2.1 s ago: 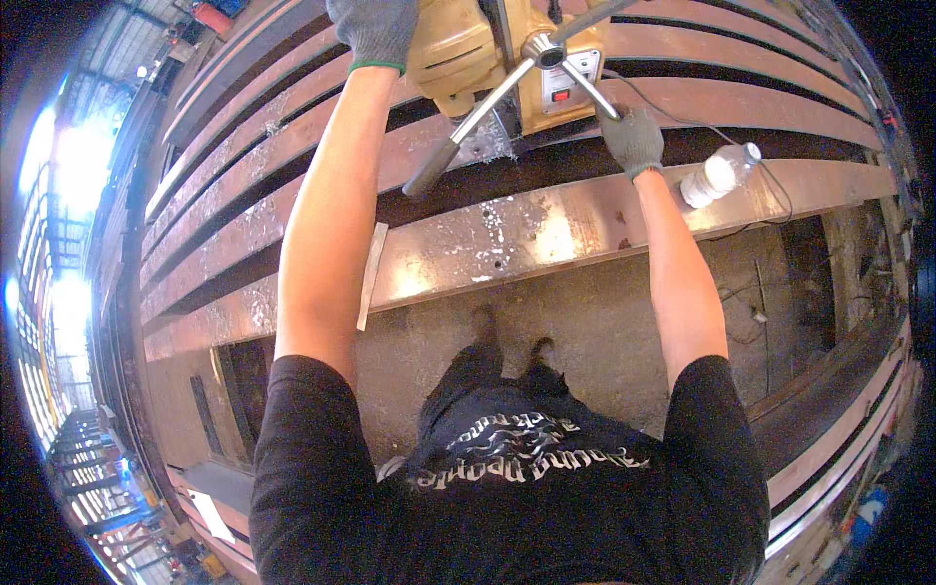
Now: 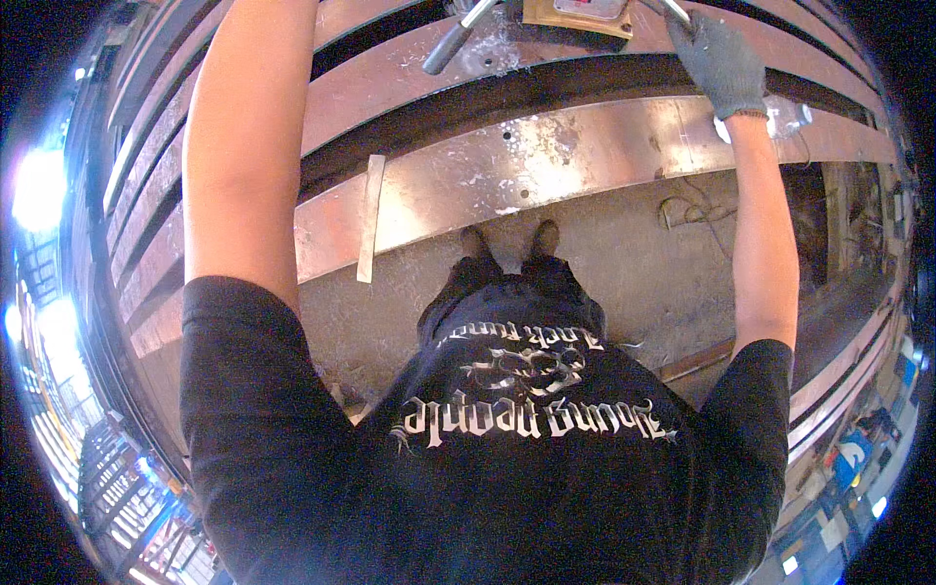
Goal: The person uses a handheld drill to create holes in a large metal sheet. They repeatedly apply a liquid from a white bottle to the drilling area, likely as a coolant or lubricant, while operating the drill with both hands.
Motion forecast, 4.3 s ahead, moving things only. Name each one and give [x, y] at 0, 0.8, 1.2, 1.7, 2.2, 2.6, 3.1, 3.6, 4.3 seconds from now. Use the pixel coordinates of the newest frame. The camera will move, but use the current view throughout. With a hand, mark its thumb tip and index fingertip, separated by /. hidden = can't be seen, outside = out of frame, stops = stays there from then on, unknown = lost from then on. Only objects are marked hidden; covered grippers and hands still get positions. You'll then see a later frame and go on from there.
yellow magnetic drill with feed handle: [563, 12] outside outside outside outside outside outside outside outside
flat wooden stick: [370, 218] [370, 218] [370, 218] [370, 218] [370, 218] [370, 195] [370, 188] [371, 192] [368, 212]
right hand: [671, 21]/[692, 28] [708, 19]/outside [672, 0]/[708, 19] [689, 7]/[721, 18] unknown

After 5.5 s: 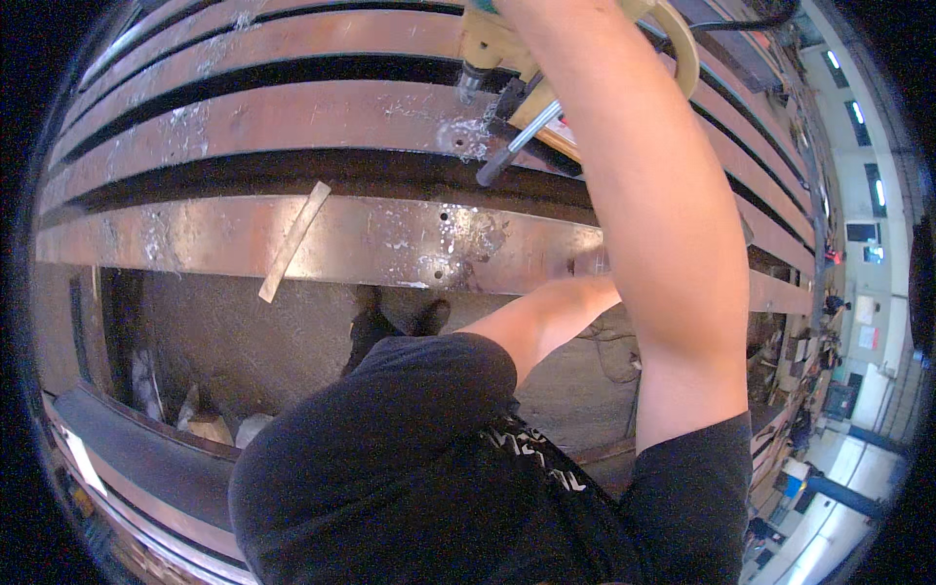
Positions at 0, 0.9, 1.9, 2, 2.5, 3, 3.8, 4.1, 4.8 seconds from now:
yellow magnetic drill with feed handle: [524, 73] [483, 56] [443, 42] [446, 43] [451, 46] [455, 47] [446, 48] stops
plastic bottle of white liquid: hidden [427, 277] [390, 211] [386, 209] stops
left hand: [676, 276]/[675, 242] [480, 277]/[480, 235] [449, 184]/[459, 208] [447, 180]/[459, 206] [448, 175]/[463, 198] [444, 177]/[457, 200] stops
right hand: outside [340, 2]/[424, 2] outside outside outside outside outside stops

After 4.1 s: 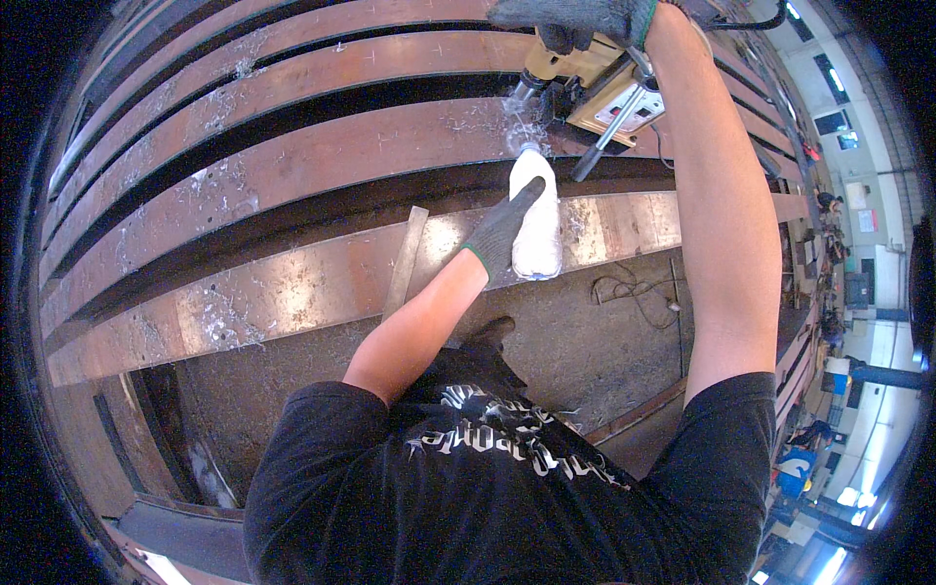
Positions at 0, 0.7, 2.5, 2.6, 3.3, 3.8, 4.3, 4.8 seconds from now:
left hand: [540, 183]/[552, 201] [535, 185]/[547, 204] [537, 198]/[542, 214] [537, 197]/[543, 213] [541, 195]/[544, 206] [559, 241]/[530, 181] [547, 265]/[524, 200] [548, 265]/[526, 201]
right hand: [495, 17]/[522, 10] [485, 16]/[516, 8] [479, 22]/[506, 9] [479, 21]/[507, 9] [476, 21]/[509, 15] stops

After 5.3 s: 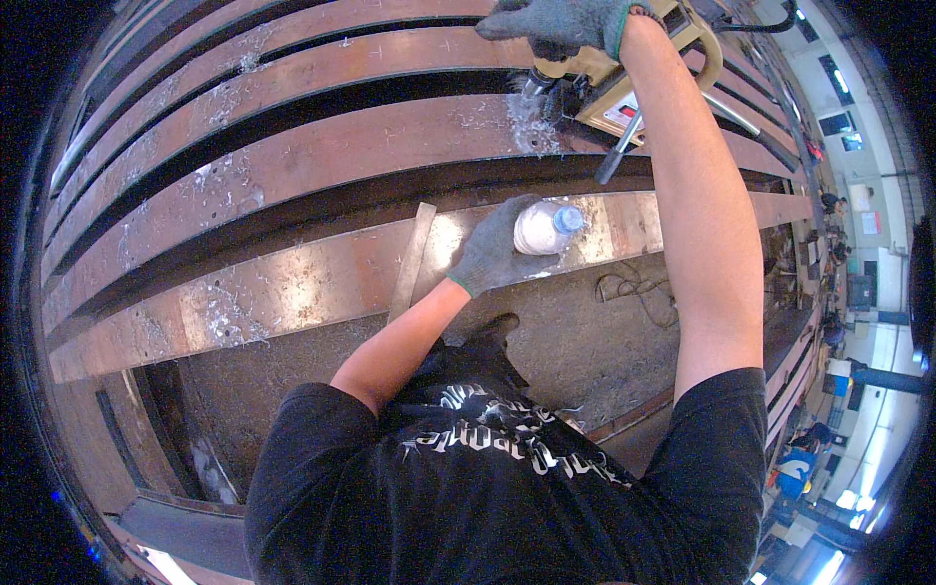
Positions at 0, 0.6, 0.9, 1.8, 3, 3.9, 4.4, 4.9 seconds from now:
yellow magnetic drill with feed handle: [603, 82] [601, 82] [601, 84] [598, 85] [646, 50] stops
plastic bottle of white liquid: [546, 227] [545, 228] [546, 228] [544, 232] [526, 215] [547, 196] [525, 209] [526, 219]
left hand: [554, 264]/[534, 202] [555, 263]/[534, 202] [556, 263]/[535, 202] [546, 266]/[523, 202] [542, 207]/[531, 215] [557, 240]/[523, 196] [545, 218]/[520, 204] [543, 215]/[528, 221]
right hand: [484, 29]/[517, 23] [480, 30]/[514, 23] [480, 32]/[516, 25] [480, 33]/[515, 32] [473, 34]/[508, 35] [471, 32]/[510, 31] [468, 31]/[504, 30] [467, 33]/[500, 32]

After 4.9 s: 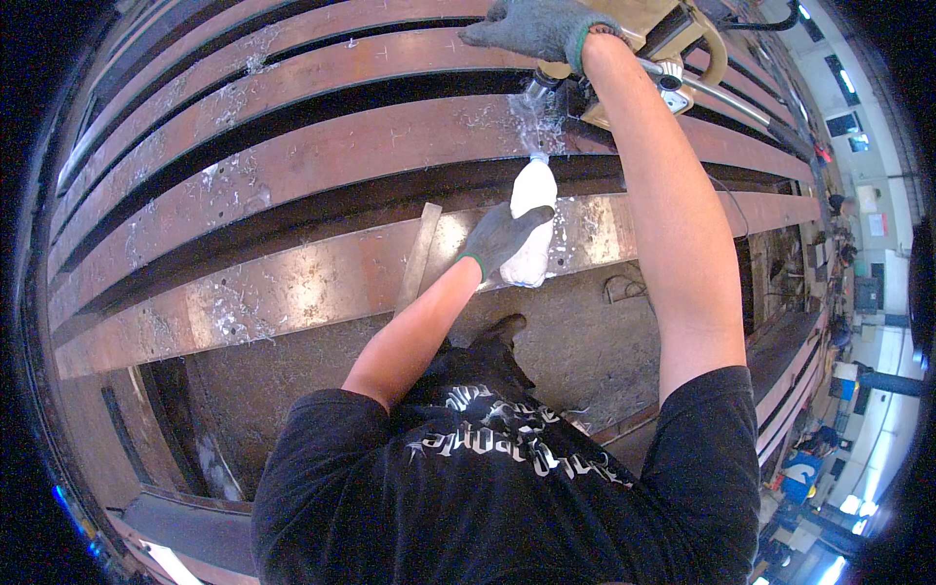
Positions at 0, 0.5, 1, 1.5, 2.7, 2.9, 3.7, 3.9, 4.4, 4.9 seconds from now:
plastic bottle of white liquid: [531, 219] [530, 220] [554, 203] [554, 232] [551, 246] [549, 246] [550, 245] [551, 244] [533, 224] [535, 224]
left hand: [548, 215]/[533, 221] [551, 217]/[535, 218] [564, 241]/[538, 191] [556, 267]/[542, 208] [542, 274]/[529, 218] [541, 275]/[527, 219] [543, 274]/[527, 218] [548, 269]/[531, 218] [547, 213]/[542, 213] [550, 214]/[544, 216]
right hand: [468, 33]/[502, 31] [467, 33]/[498, 32] [468, 35]/[498, 34] [466, 36]/[496, 36] [465, 45]/[501, 39] [462, 44]/[497, 35] [463, 50]/[496, 44] stops

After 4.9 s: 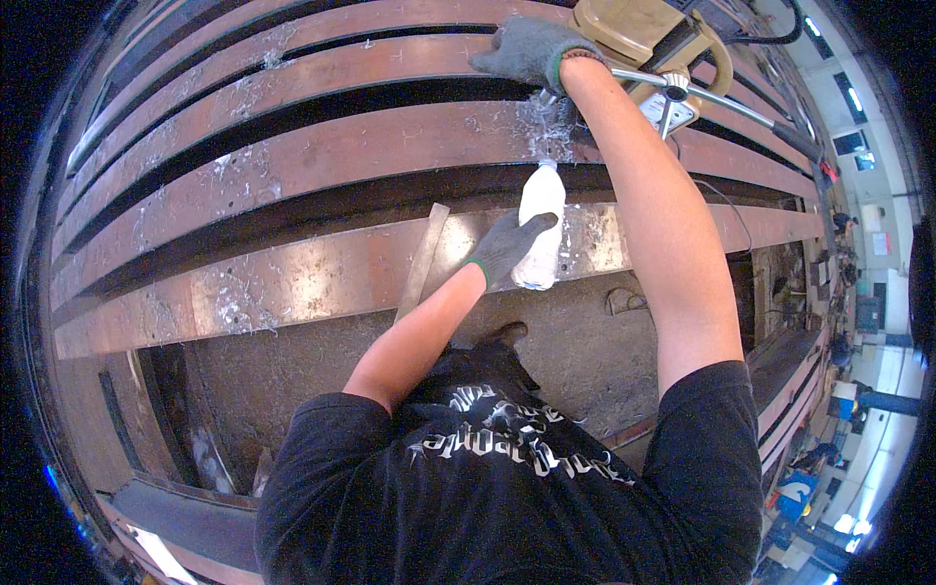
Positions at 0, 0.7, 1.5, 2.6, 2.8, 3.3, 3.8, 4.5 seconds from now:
yellow magnetic drill with feed handle: [644, 53] [642, 53] [643, 51] [648, 46] [635, 70] [631, 67] [617, 65] [607, 61]
plastic bottle of white liquid: [540, 227] [538, 222] [538, 222] [541, 213] [536, 234] [541, 249] stops
flat wooden stick: [421, 260] [421, 260] [421, 260] [421, 260] [421, 260] [421, 260] [413, 248] [400, 247]
left hand: [555, 219]/[549, 221] [553, 214]/[549, 219] [556, 211]/[549, 217] [548, 250]/[522, 203] [541, 266]/[520, 213] [486, 281]/[466, 236] [405, 289]/[392, 277] [395, 281]/[389, 281]

